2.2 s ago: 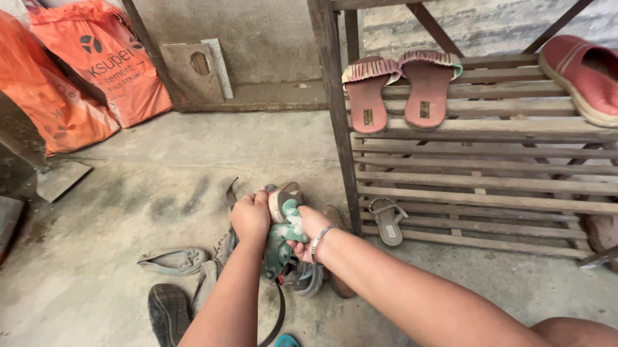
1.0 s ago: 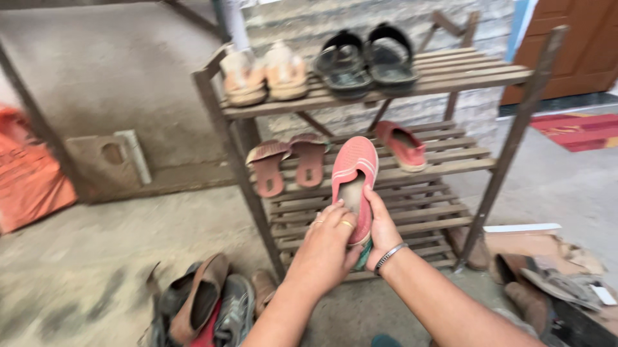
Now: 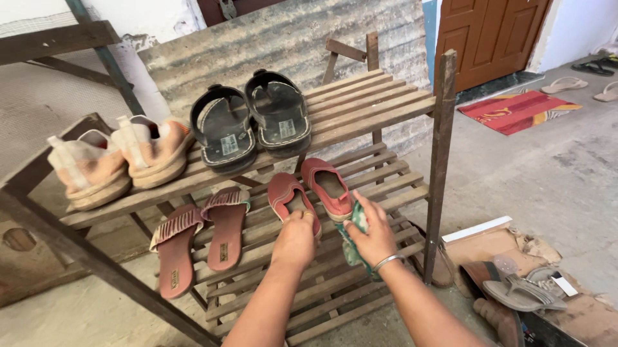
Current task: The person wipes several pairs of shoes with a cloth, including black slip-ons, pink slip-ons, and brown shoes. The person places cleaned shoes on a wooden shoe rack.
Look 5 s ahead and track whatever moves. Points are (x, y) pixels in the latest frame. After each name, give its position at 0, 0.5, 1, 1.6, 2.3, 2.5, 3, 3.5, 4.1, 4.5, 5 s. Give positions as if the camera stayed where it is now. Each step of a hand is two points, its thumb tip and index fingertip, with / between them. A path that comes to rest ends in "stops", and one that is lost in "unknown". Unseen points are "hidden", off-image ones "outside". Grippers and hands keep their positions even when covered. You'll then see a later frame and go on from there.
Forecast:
green and white cloth: (355, 241) (343, 246) (329, 250) (297, 254) outside outside outside outside outside outside outside
pink slip-on shoe: (292, 200) (294, 192) (278, 199) (275, 205) stops
pink slip-on shoe: (327, 187) (328, 185) (312, 193) stops
left hand: (313, 241)/(311, 218) (326, 226)/(324, 194) (308, 221)/(305, 213) (250, 276)/(238, 243) outside outside outside outside outside outside outside
right hand: (347, 225)/(357, 192) (338, 233)/(351, 201) (321, 241)/(332, 212) (286, 249)/(301, 217) outside/(219, 322) outside/(193, 344) outside outside outside outside outside

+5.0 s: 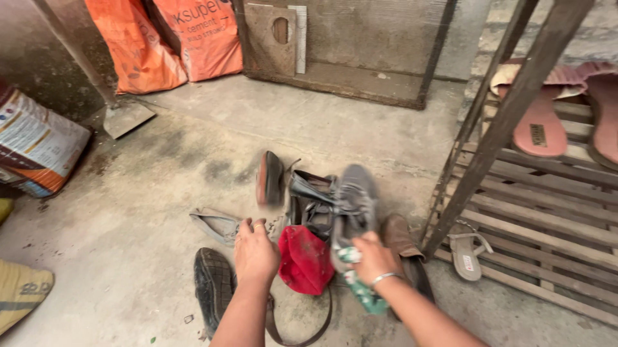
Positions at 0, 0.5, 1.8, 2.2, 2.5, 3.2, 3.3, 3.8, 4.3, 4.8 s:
green and white cloth: (360, 281) (400, 303) (451, 246) (434, 155) (410, 165) (373, 240) (368, 225) (473, 83) (460, 145) (392, 217)
grey lace-up sneaker: (353, 214) (385, 237) (363, 239) (380, 249) (358, 248) (356, 245) (354, 253) (359, 249) (356, 246) (350, 239)
left hand: (264, 241)/(260, 218) (302, 247)/(301, 223) (357, 244)/(350, 228) (363, 243)/(360, 236) (345, 240)/(342, 233) (350, 234)/(348, 228) (348, 236)/(346, 230) (351, 239)/(347, 233) (349, 234)/(344, 228) (339, 230)/(334, 227)
right hand: (350, 265)/(352, 247) (393, 289)/(393, 270) (461, 229)/(463, 221) (479, 167)/(497, 118) (459, 189)/(483, 159) (404, 240)/(402, 226) (389, 251)/(384, 234) (445, 181)/(445, 164) (492, 154)/(503, 127) (411, 219)/(408, 213)

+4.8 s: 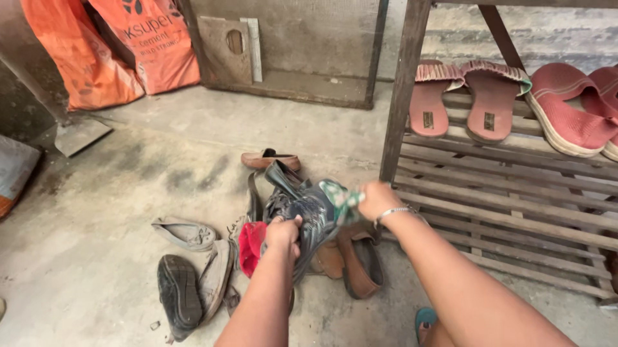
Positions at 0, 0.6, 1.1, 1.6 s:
green and white cloth: (342, 200) (321, 211) (335, 232) (354, 205)
left hand: (300, 218)/(295, 216) (288, 210)/(286, 212) (287, 209)/(286, 213) (290, 224)/(294, 209)
right hand: (357, 201)/(354, 196) (340, 212)/(347, 209) (340, 229)/(346, 227) (358, 206)/(359, 200)

